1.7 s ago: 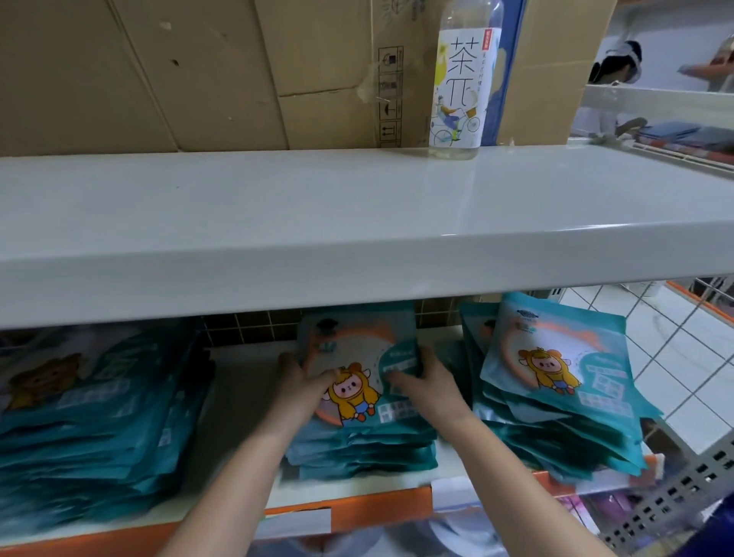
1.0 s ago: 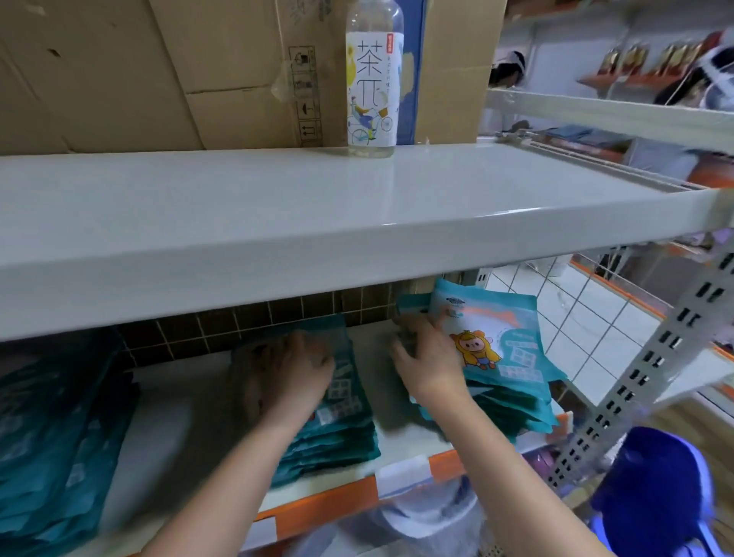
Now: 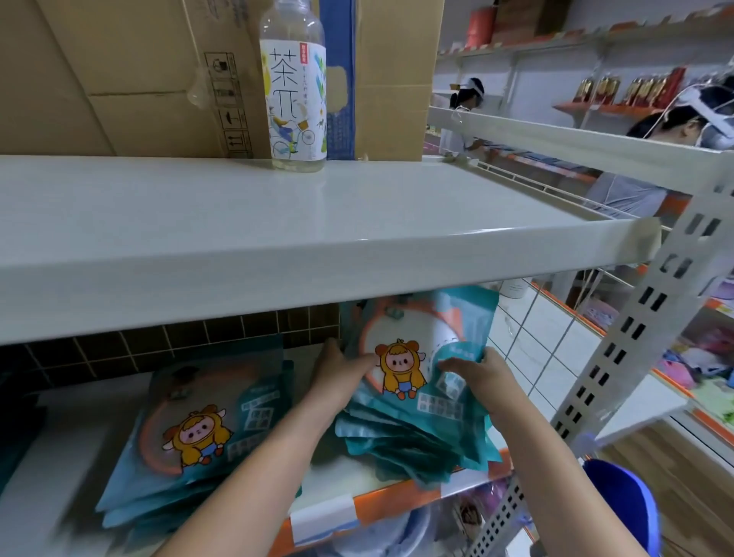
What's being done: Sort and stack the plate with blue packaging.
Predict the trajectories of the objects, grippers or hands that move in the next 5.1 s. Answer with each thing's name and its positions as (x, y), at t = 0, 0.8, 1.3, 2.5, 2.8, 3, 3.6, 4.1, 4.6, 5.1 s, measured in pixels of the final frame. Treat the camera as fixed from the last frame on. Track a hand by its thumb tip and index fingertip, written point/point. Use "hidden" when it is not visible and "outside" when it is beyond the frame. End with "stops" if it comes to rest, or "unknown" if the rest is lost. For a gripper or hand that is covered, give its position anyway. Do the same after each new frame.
teal packs of plates, orange-rimmed plate on top: (415, 350) (398, 332) (221, 371) (207, 396) stops
teal packs of plates, white plate on top: hidden (406, 393) (406, 393) (406, 393) (406, 393) (406, 393) (418, 376) (425, 339) (400, 348) (214, 377)
left hand: (376, 355)/(352, 342) (369, 327)/(358, 296) (188, 355)/(178, 332) (193, 406)/(158, 378) (271, 364)/(271, 352) (358, 359)/(355, 355) (394, 367)/(374, 369) (399, 328)/(375, 297) (374, 340)/(348, 317) (191, 354)/(176, 368)
right hand: (436, 362)/(450, 355) (424, 326)/(442, 308) (262, 349)/(283, 317) (266, 383)/(282, 361) (352, 346)/(354, 338) (442, 364)/(462, 362) (442, 378)/(459, 392) (451, 337)/(459, 326) (433, 339)/(445, 322) (258, 356)/(270, 340)

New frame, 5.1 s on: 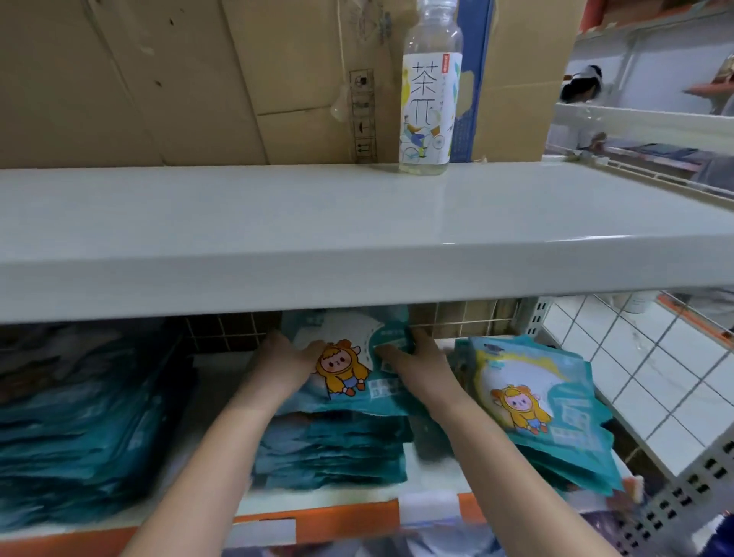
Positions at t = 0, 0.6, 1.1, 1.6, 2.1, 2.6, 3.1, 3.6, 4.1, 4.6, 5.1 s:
teal packs of plates, white plate on top: (346, 358) (352, 375) (334, 376) (334, 376) (334, 376) (334, 376) (334, 376) hidden hidden hidden hidden
teal packs of plates, yellow-rimmed plate on top: (533, 400) (533, 400) (533, 400) (547, 394) (542, 400) (557, 360) (533, 367) (358, 360) (340, 377) stops
teal packs of plates, orange-rimmed plate on top: hidden hidden hidden hidden hidden (584, 440) (584, 440) (584, 440) (584, 440) (584, 440) (551, 408)
left hand: (323, 336)/(310, 347) (337, 351)/(306, 325) (507, 381)/(479, 372) (507, 377)/(452, 361) (507, 385)/(481, 393) (507, 371)/(484, 331) (501, 348)/(452, 314) (339, 336)/(320, 332) (326, 355)/(301, 343) (507, 380)/(487, 369) (502, 408)/(467, 405)
right hand: (379, 344)/(387, 331) (408, 352)/(426, 339) (566, 417)/(581, 422) (569, 417)/(605, 418) (559, 417)/(570, 423) (581, 382)/(596, 358) (553, 360)/(569, 342) (396, 338)/(391, 343) (370, 360)/(390, 341) (572, 402)/(589, 401) (551, 402)/(587, 419)

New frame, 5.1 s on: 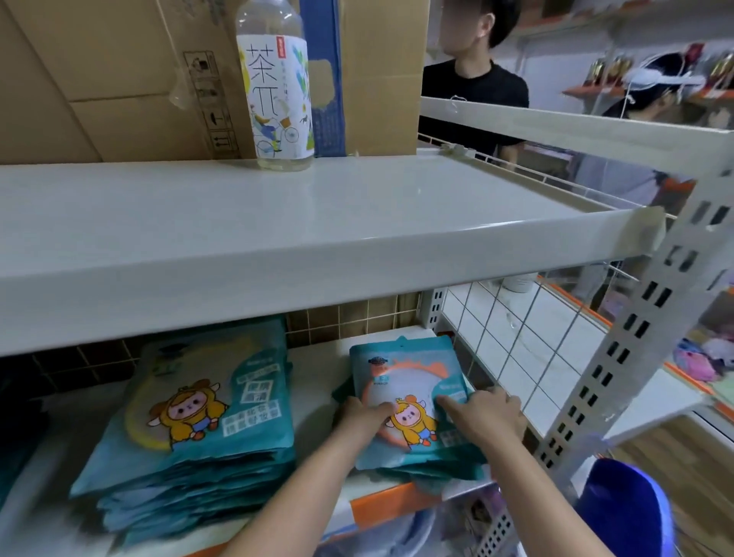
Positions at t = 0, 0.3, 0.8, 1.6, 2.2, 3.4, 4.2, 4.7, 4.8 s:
teal packs of plates, orange-rimmed plate on top: (409, 404) (414, 400) (419, 385) (243, 366) (190, 391) (189, 392) (189, 392) hidden hidden
teal packs of plates, grey-rimmed plate on top: hidden hidden (399, 447) (399, 447) (399, 447) (409, 405) (419, 359) (189, 373) (149, 382)
left hand: (393, 403)/(365, 404) (405, 404)/(384, 392) (396, 390)/(380, 357) (246, 315)/(241, 328) (175, 366)/(121, 354) (390, 400)/(371, 387) (403, 344)/(363, 332) (193, 314)/(196, 323) (168, 329)/(154, 339)
right hand: (438, 389)/(473, 399) (441, 395)/(462, 405) (454, 385)/(460, 360) (313, 317)/(317, 321) (221, 368)/(270, 342) (449, 407)/(448, 394) (460, 346)/(463, 337) (279, 310)/(284, 311) (250, 319)/(257, 323)

